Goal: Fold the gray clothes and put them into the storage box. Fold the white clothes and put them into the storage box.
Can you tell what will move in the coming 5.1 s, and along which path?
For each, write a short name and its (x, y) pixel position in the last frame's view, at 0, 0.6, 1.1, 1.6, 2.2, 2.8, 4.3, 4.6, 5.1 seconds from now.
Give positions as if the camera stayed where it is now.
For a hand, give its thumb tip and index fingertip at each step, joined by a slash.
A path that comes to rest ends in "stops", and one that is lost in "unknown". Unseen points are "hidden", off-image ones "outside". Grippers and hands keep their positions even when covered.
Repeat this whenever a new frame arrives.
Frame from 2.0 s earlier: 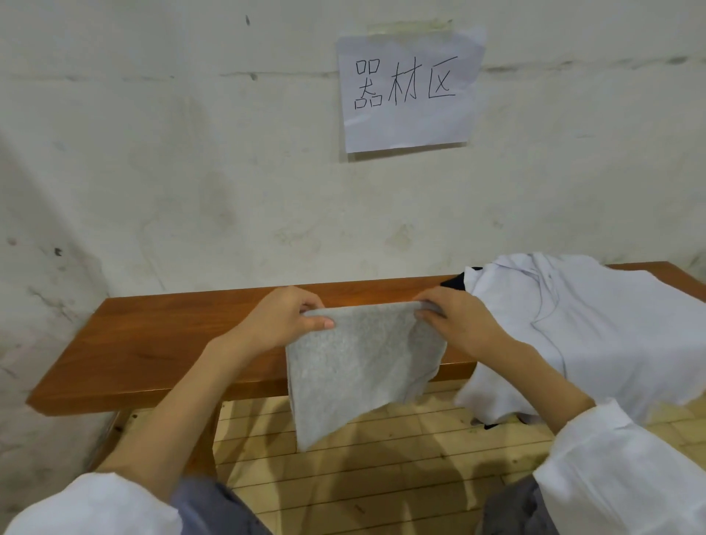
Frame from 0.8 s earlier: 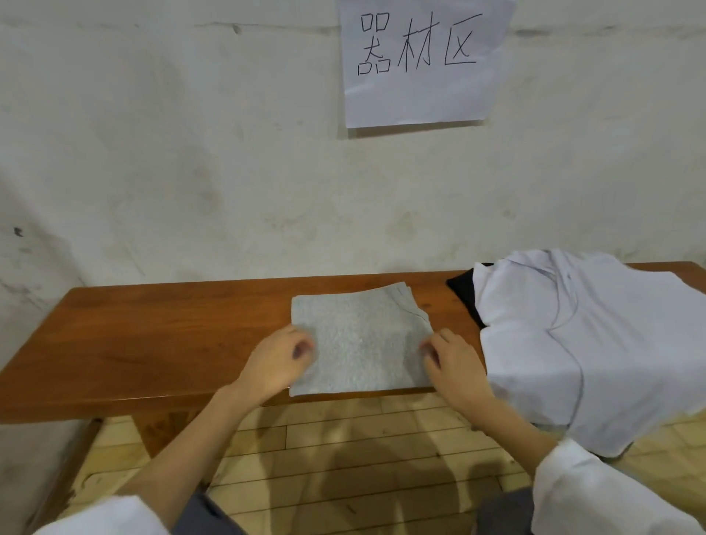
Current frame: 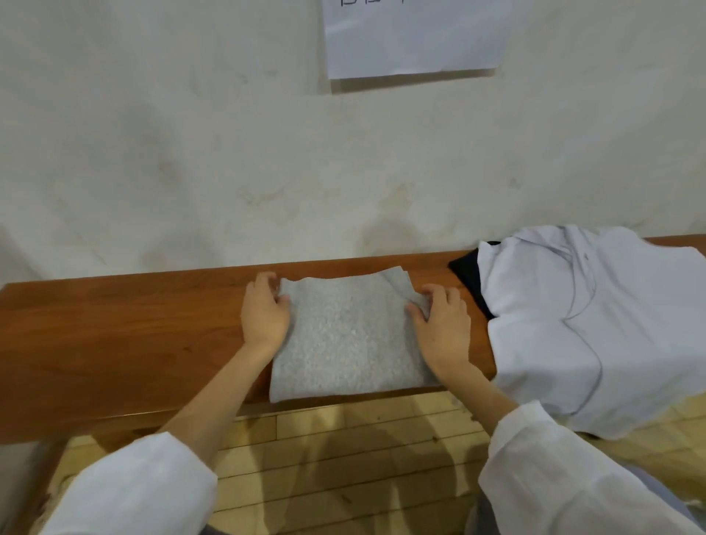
gray tank top: (351, 335) (353, 332) (357, 342) (371, 359) outside outside outside outside outside
left hand: (283, 291)/(275, 274) (355, 334)/(332, 302) (307, 345)/(278, 347) (319, 357)/(334, 305) (632, 430)/(657, 415) outside outside outside outside
right hand: (413, 300)/(424, 289) (374, 337)/(386, 304) (421, 333)/(431, 339) (437, 350)/(424, 319) outside outside outside outside outside

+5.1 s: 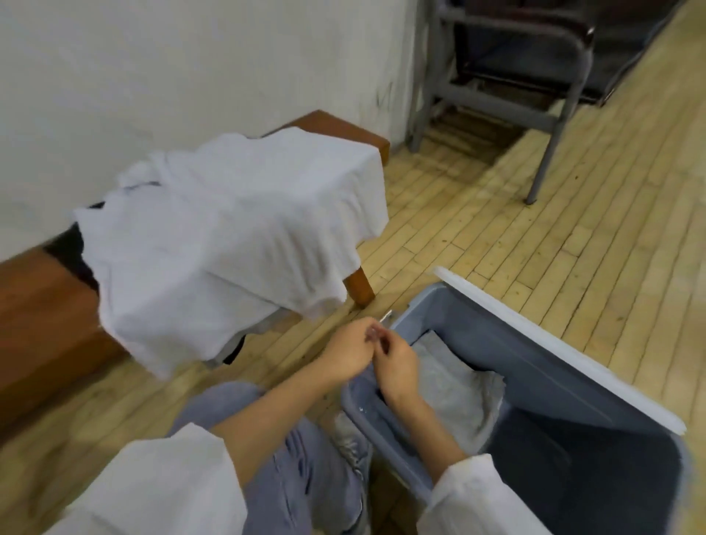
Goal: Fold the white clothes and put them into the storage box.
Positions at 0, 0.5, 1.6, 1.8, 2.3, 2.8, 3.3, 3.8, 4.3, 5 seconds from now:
white tank top: (270, 221) (270, 221) (270, 223) (253, 242) (68, 359) (40, 395) (31, 395) (42, 395) (15, 406) outside
left hand: (366, 341)/(385, 336) (209, 302)/(238, 279) (97, 219)/(109, 228) (11, 261)/(41, 268) outside outside outside outside outside outside
right hand: (374, 334)/(368, 334) (224, 284)/(229, 298) (62, 252)/(63, 261) outside/(12, 282) outside outside outside outside outside outside

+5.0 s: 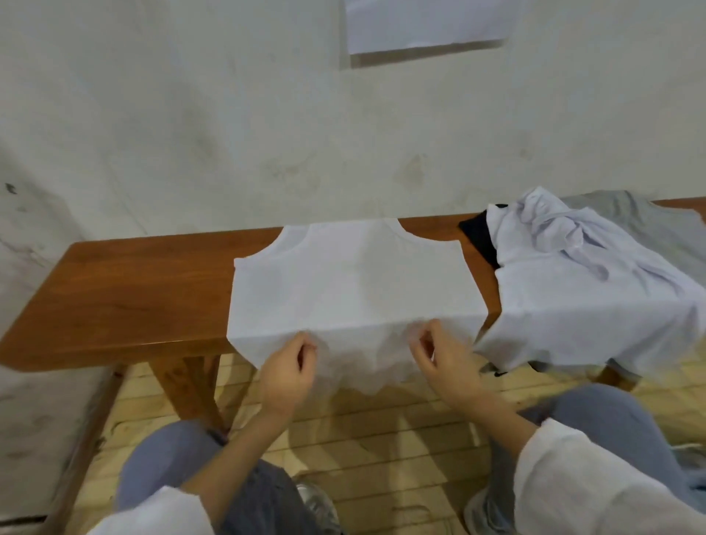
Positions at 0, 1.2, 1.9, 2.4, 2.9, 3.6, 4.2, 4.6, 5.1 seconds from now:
white tank top: (359, 303) (345, 309) (362, 328) (360, 318) (361, 295) (358, 289) (354, 287) (356, 291) (356, 298)
left hand: (310, 341)/(316, 350) (281, 406)/(285, 404) (283, 391)/(285, 372) (182, 295)/(195, 301) (205, 252)/(217, 258) (259, 258)/(251, 240) (297, 280)/(298, 281) (323, 365)/(325, 366) (253, 356)/(254, 349)
right hand: (409, 338)/(416, 342) (460, 393)/(461, 395) (488, 371)/(470, 364) (534, 278)/(533, 305) (496, 243)/(497, 261) (445, 237)/(460, 227) (407, 273)/(418, 251) (392, 342)/(392, 338) (458, 321)/(458, 327)

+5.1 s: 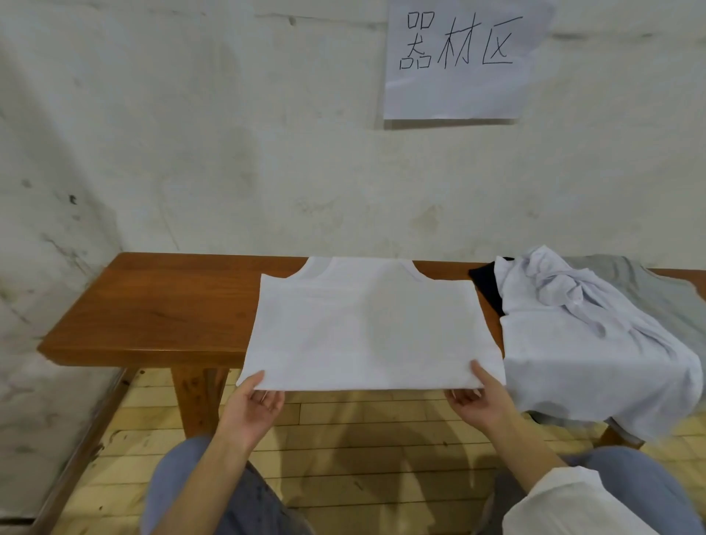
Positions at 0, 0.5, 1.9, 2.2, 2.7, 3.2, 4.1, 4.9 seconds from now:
white tank top: (370, 329) (369, 330) (381, 338) (372, 327) (373, 327) (375, 328) (381, 327) (379, 343)
left hand: (271, 372)/(272, 366) (262, 369)/(270, 368) (240, 286)/(248, 283) (277, 275)/(287, 271) (369, 311)/(376, 292) (347, 308)/(344, 300) (371, 342)/(357, 304) (350, 337)/(354, 326)
right hand: (463, 359)/(462, 366) (461, 361)/(456, 369) (522, 293)/(513, 295) (459, 279)/(454, 281) (384, 332)/(404, 319) (390, 307)/(380, 282) (420, 338)/(421, 311) (430, 354)/(420, 332)

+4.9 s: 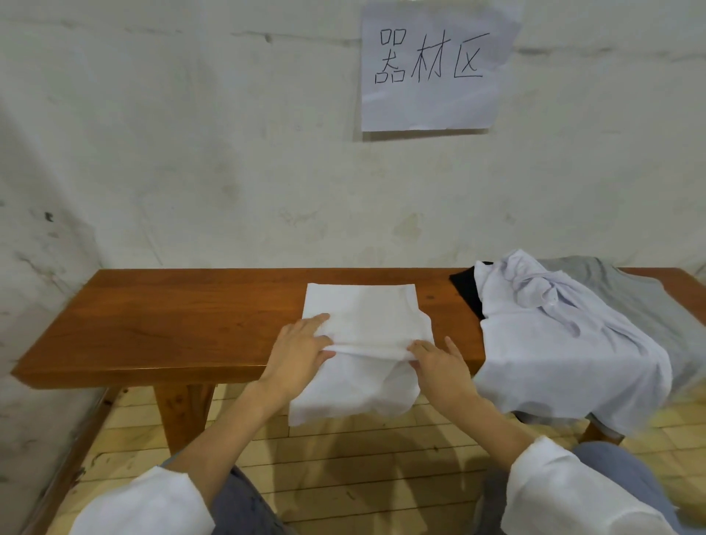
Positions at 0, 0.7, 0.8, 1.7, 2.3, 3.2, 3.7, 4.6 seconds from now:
white tank top: (364, 351) (379, 335) (380, 329) (367, 321) (359, 322) (360, 318) (365, 320) (531, 365)
left hand: (334, 346)/(338, 335) (327, 285)/(326, 284) (329, 274)/(330, 273) (317, 346)/(326, 349) (312, 291)/(314, 288) (321, 299)/(323, 285) (312, 306)/(293, 324) (491, 320)/(502, 302)
right hand: (414, 360)/(404, 338) (449, 288)/(443, 285) (448, 281)/(442, 277) (430, 344)/(423, 339) (352, 293)/(346, 272) (379, 293)/(385, 274) (424, 300)/(429, 309) (562, 352)/(553, 327)

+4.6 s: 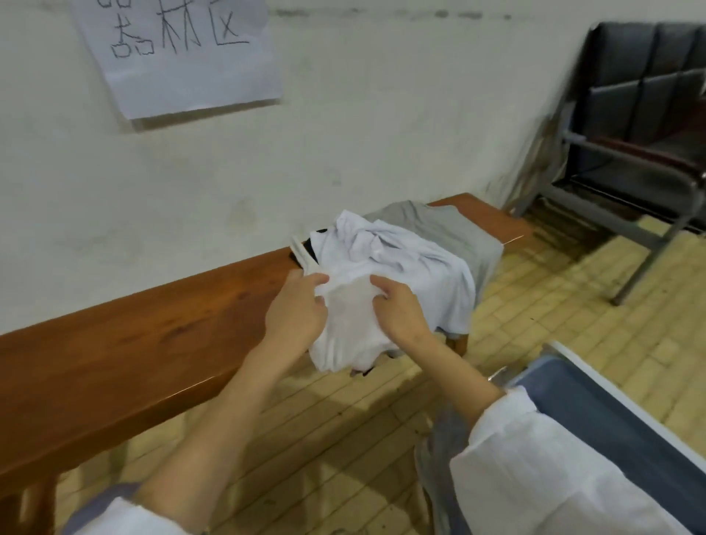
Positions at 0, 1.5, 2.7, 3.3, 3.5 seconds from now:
white tank top: (347, 320) (562, 453) (555, 449) (604, 447) (604, 447)
left hand: (315, 289)/(324, 268) (519, 416)/(530, 414) (512, 443)/(517, 424) (532, 371)/(540, 363) (502, 347)/(507, 338)
right hand: (382, 295)/(374, 274) (585, 487)/(599, 482) (550, 452)/(566, 444) (546, 356)/(556, 362) (504, 335)/(511, 338)

